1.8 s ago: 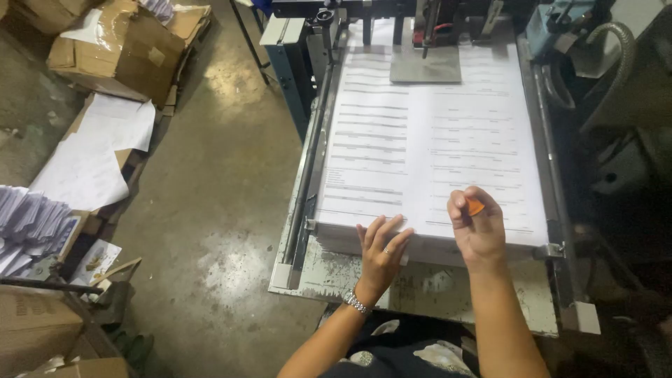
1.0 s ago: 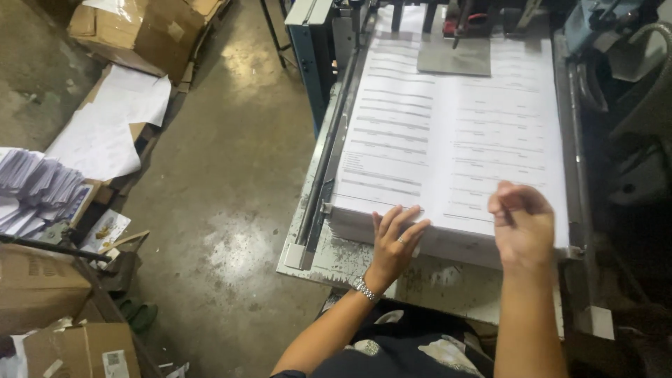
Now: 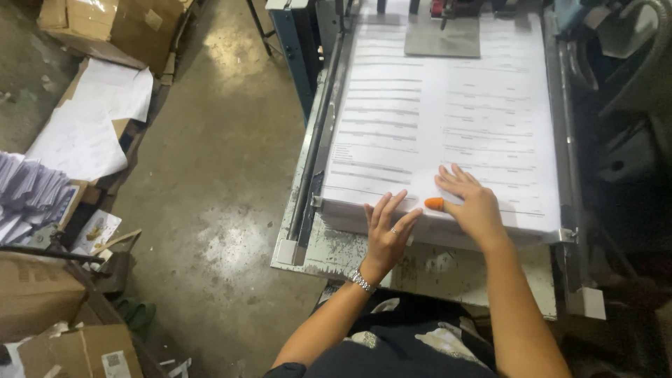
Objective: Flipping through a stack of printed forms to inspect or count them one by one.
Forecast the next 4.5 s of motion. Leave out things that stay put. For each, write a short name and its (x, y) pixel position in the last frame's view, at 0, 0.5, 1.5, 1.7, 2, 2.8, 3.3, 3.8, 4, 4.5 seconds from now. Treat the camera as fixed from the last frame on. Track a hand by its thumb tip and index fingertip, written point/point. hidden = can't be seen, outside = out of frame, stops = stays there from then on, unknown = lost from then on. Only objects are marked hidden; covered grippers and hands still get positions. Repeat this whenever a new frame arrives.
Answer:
right hand: (432, 204)/(434, 178) (433, 205)/(435, 177) (438, 186)/(436, 176) (432, 207)/(436, 181) (436, 190)/(436, 179) (432, 205)/(436, 181) (429, 204)/(434, 177) (433, 205)/(438, 179) (442, 190)/(437, 180) (433, 197)/(436, 180)

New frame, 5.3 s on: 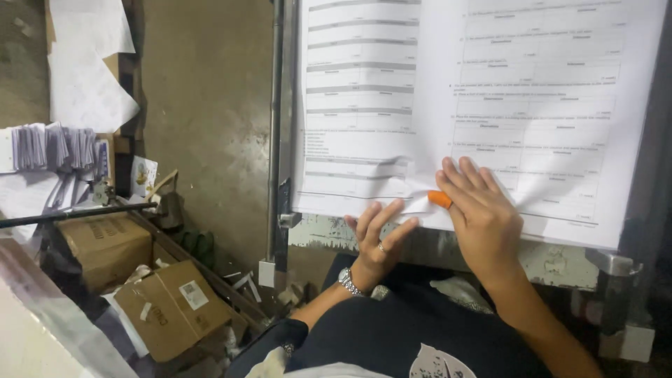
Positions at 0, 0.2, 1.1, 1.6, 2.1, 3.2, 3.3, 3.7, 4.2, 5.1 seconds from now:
white printed form sheet: (462, 105) (460, 112) (438, 161) (438, 157) (434, 157) (452, 156) (450, 160) (449, 154) (449, 158) (454, 154)
left hand: (408, 228)/(418, 223) (409, 230)/(417, 225) (400, 232)/(408, 227) (398, 238)/(415, 228) (417, 232)/(420, 229) (399, 226)/(415, 226) (399, 234)/(417, 226) (387, 236)/(417, 229) (397, 224)/(418, 227) (395, 236)/(420, 226)
right hand: (436, 193)/(435, 174) (438, 196)/(437, 176) (423, 211)/(431, 167) (428, 199)/(431, 163) (430, 218)/(431, 169) (440, 219)/(442, 167) (437, 228)/(434, 178) (443, 207)/(441, 173) (443, 198)/(440, 180) (443, 205)/(434, 186)

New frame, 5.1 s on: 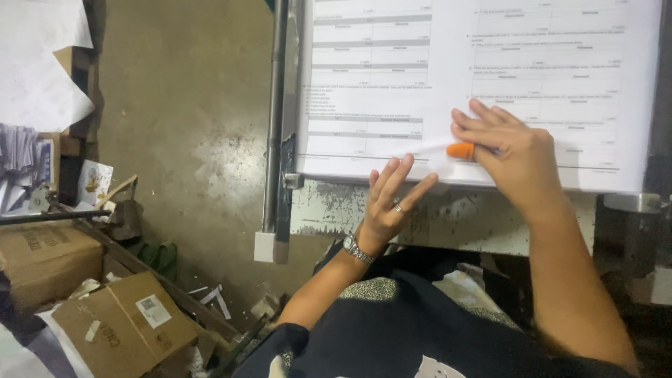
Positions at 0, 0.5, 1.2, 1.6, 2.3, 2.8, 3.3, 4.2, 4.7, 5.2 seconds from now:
white printed form sheet: (475, 89) (475, 92) (473, 93) (474, 88) (473, 75) (472, 78) (472, 75) (471, 87) (471, 82) (473, 87)
left hand: (405, 190)/(433, 177) (412, 188)/(431, 178) (418, 193)/(434, 179) (412, 184)/(432, 178) (418, 190)/(431, 182) (415, 194)/(432, 182) stops
right hand: (459, 149)/(451, 128) (453, 153)/(449, 130) (455, 141)/(448, 131) (459, 145)/(451, 126) (539, 153)/(547, 149) (451, 173)/(452, 108) (458, 141)/(452, 116) (447, 166)/(448, 136) stops

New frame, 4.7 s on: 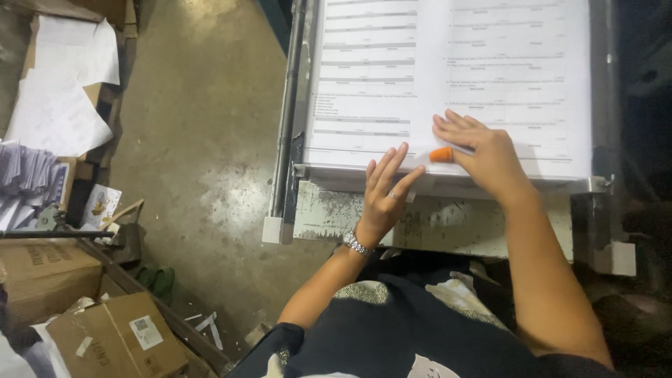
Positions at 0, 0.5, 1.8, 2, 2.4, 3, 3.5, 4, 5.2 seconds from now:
right hand: (435, 154)/(433, 131) (436, 158)/(433, 131) (440, 142)/(432, 131) (464, 119)/(461, 100) (540, 154)/(523, 136) (449, 160)/(445, 131) (440, 160)/(442, 128) (446, 134)/(440, 128) (444, 137)/(440, 129)

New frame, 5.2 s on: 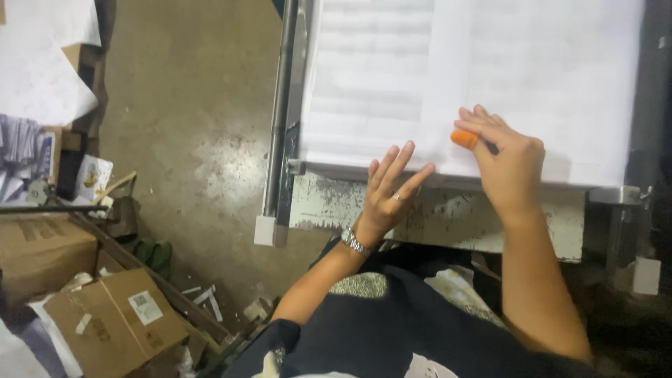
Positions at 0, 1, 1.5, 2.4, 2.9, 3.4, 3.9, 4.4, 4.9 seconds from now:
white printed form sheet: (469, 84) (471, 82) (471, 77) (471, 82) (472, 76) (472, 78) (475, 72) stops
right hand: (459, 133)/(454, 123) (462, 137)/(451, 128) (453, 139)/(453, 123) (446, 154)/(452, 123) (449, 156)/(453, 126) (455, 148)/(459, 123) (459, 131)/(464, 107) (502, 156)/(501, 149) (518, 135)/(493, 124)

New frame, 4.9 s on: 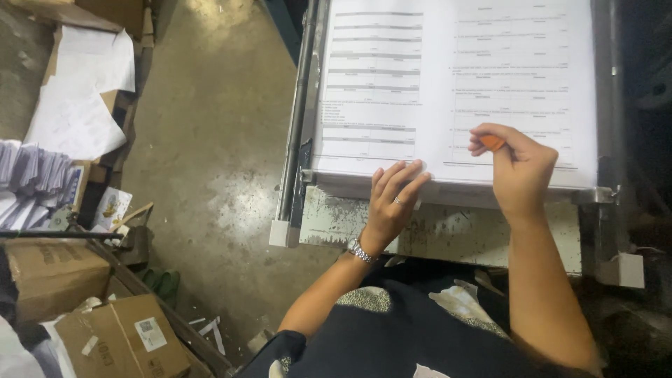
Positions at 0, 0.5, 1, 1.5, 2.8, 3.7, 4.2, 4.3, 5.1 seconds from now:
right hand: (498, 141)/(475, 132) (449, 158)/(443, 138) (441, 169)/(440, 130) (441, 169)/(439, 132) (445, 139)/(446, 122) (440, 166)/(442, 131) (453, 141)/(442, 131) (446, 151)/(446, 124) (445, 157)/(445, 132)

